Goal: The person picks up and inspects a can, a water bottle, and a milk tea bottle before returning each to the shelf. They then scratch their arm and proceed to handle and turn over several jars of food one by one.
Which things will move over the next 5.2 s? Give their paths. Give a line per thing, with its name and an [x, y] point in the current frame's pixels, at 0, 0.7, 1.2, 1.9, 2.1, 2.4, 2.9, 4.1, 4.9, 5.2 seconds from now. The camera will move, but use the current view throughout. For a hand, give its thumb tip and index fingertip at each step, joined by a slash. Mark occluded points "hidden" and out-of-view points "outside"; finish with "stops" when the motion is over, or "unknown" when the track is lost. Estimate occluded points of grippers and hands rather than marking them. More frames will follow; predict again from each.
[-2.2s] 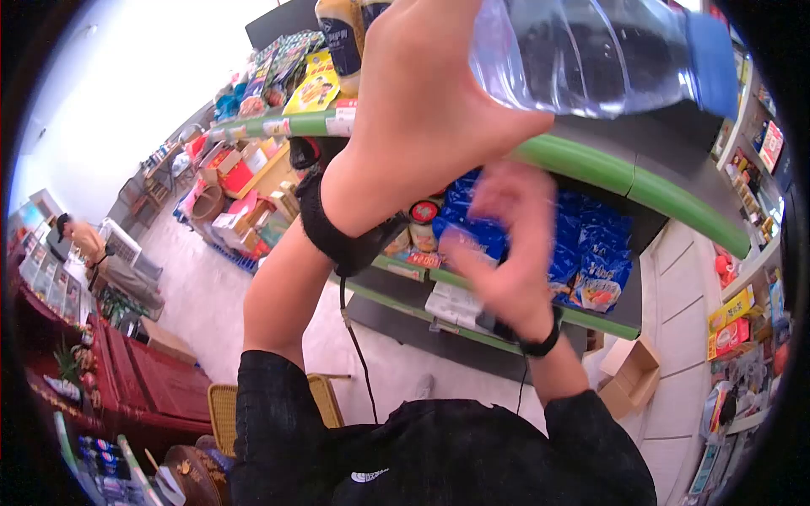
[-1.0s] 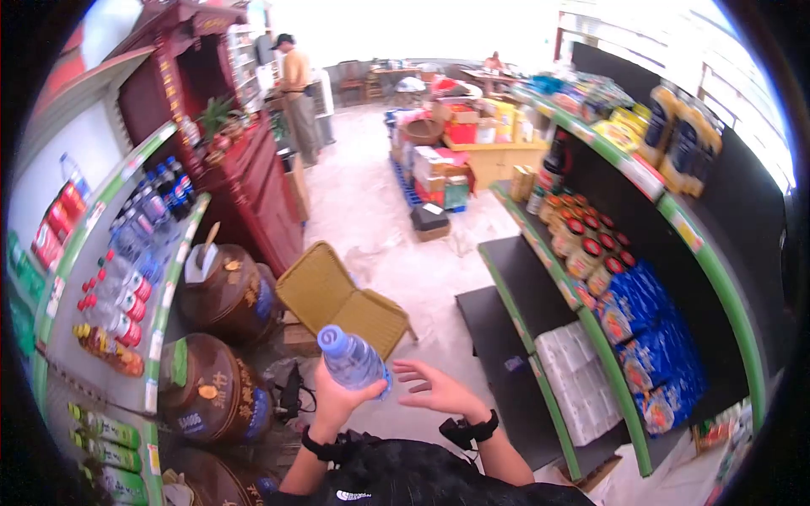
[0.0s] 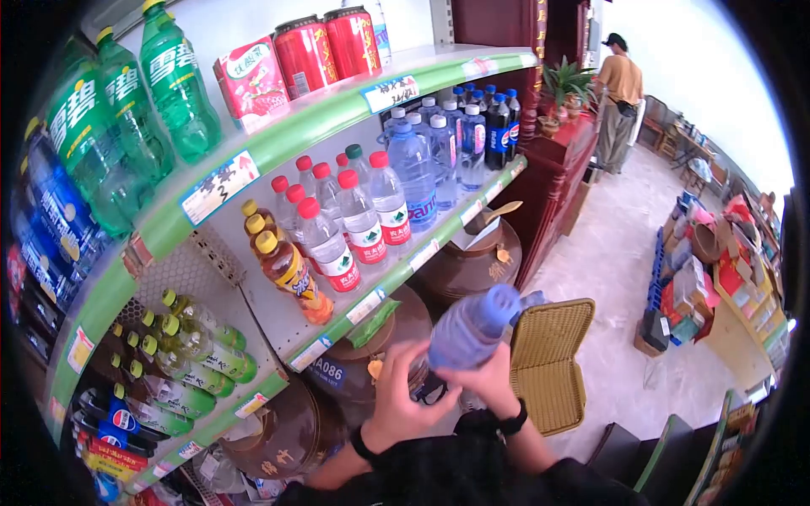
clear water bottle with blue label: [471, 329] [439, 8] [396, 25] [401, 30] stops
left hand: [454, 388]/[425, 342] [438, 79]/[418, 25] [425, 79]/[418, 49] [415, 343]/[411, 334] [412, 445]/[410, 436] [463, 456]/[471, 443] [541, 432]/[548, 423] [650, 352]/[646, 354] [643, 315]/[639, 320] [691, 310]/[689, 318]
right hand: [437, 374]/[452, 326] [415, 20]/[417, 7] [390, 43]/[403, 43] [508, 314]/[503, 306] [519, 467]/[519, 465] [501, 445]/[502, 444] outside/[385, 502] [625, 503]/[596, 497] [637, 410]/[609, 397] [627, 431]/[620, 412]

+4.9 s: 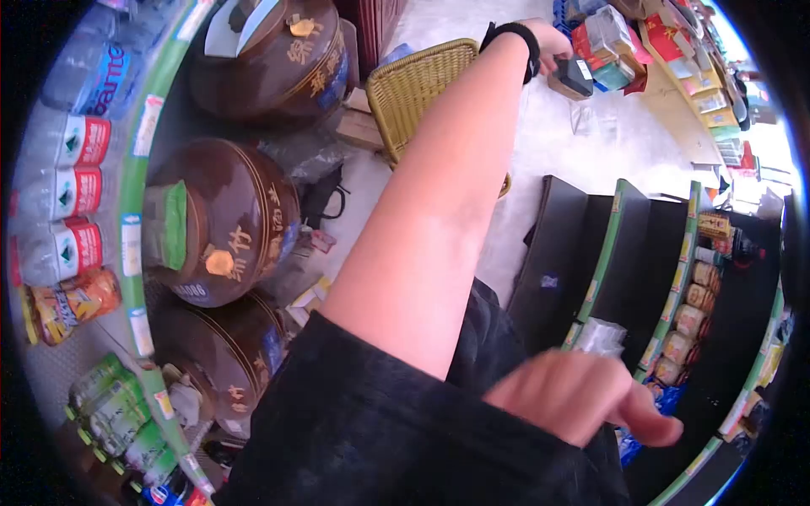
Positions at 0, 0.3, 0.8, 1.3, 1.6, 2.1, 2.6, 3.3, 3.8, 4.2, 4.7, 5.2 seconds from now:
left hand: [564, 62]/[557, 69] [657, 75]/[653, 84] [710, 203]/[703, 200] [700, 238]/[693, 232] [692, 235]/[685, 230] [663, 220]/[654, 217] [619, 200]/[609, 196] [675, 230]/[667, 228] [714, 397]/[712, 375] [678, 452]/[683, 430] [636, 361]/[628, 349] [640, 370]/[638, 360]
right hand: [580, 388]/[504, 345] [562, 392]/[543, 352] [580, 375]/[610, 363] [594, 385]/[611, 375] [600, 382]/[611, 373] [557, 451]/[577, 434] outside [558, 423]/[575, 423] [595, 408]/[608, 397] [595, 418]/[606, 407] [583, 434]/[592, 426] [592, 428]/[598, 419]

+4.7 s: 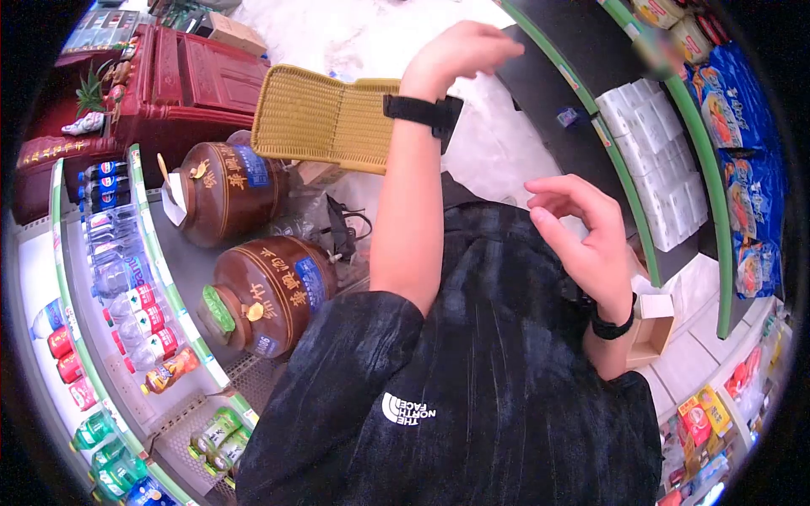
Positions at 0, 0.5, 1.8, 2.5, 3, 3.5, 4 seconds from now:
milk tea bottle with navy label: hidden hidden hidden hidden [761, 155] [620, 167] [463, 242]
left hand: [518, 49]/[511, 56] [555, 48]/[554, 48] unknown
right hand: [537, 213]/[531, 186] [562, 192]/[557, 167] unknown

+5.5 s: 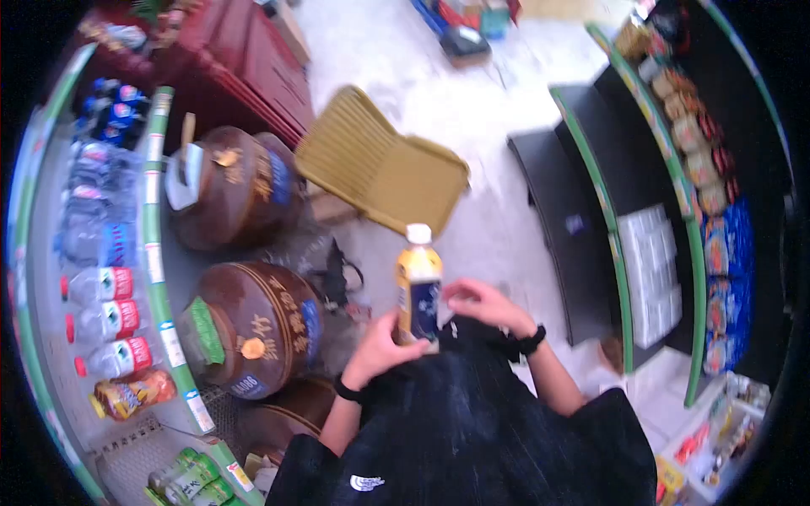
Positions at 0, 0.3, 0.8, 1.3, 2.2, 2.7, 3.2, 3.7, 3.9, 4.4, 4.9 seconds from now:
milk tea bottle with navy label: [419, 291] [352, 313] [291, 350] [258, 359] [235, 358] [223, 357] [197, 348] [50, 205] hidden hidden hidden
left hand: [426, 342]/[411, 325] [375, 360]/[359, 329] [335, 364]/[320, 354] [283, 377]/[283, 367] [305, 362]/[293, 345] [267, 374]/[249, 358] [243, 364]/[225, 343] [81, 241]/[45, 226] unknown
right hand: [449, 305]/[442, 292] [377, 350]/[364, 320] [318, 372]/[312, 349] [150, 343]/[136, 320] [221, 361]/[214, 340] [258, 361]/[250, 340] [235, 362]/[233, 340] [88, 233]/[80, 220] [38, 176]/[36, 168] unknown

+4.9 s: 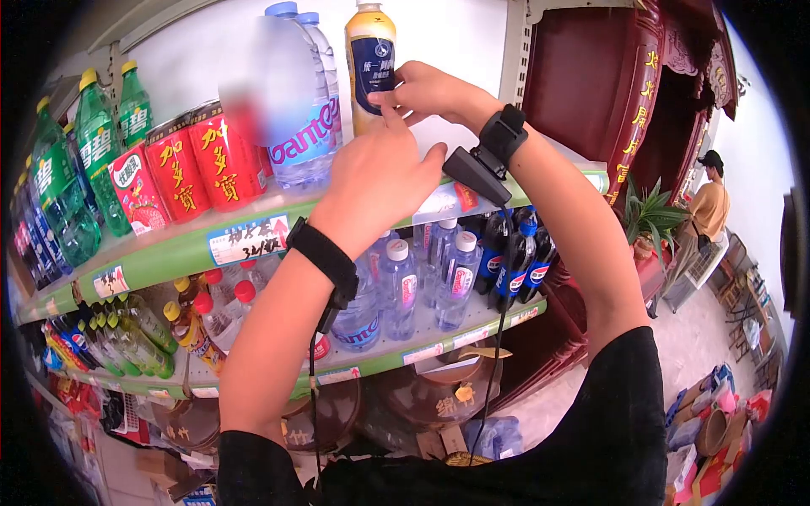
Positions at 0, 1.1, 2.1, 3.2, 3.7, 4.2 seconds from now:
left hand: [436, 149]/[385, 118] [401, 478]/[409, 465] outside unknown
right hand: [367, 99]/[380, 100] [440, 491]/[444, 488] outside unknown

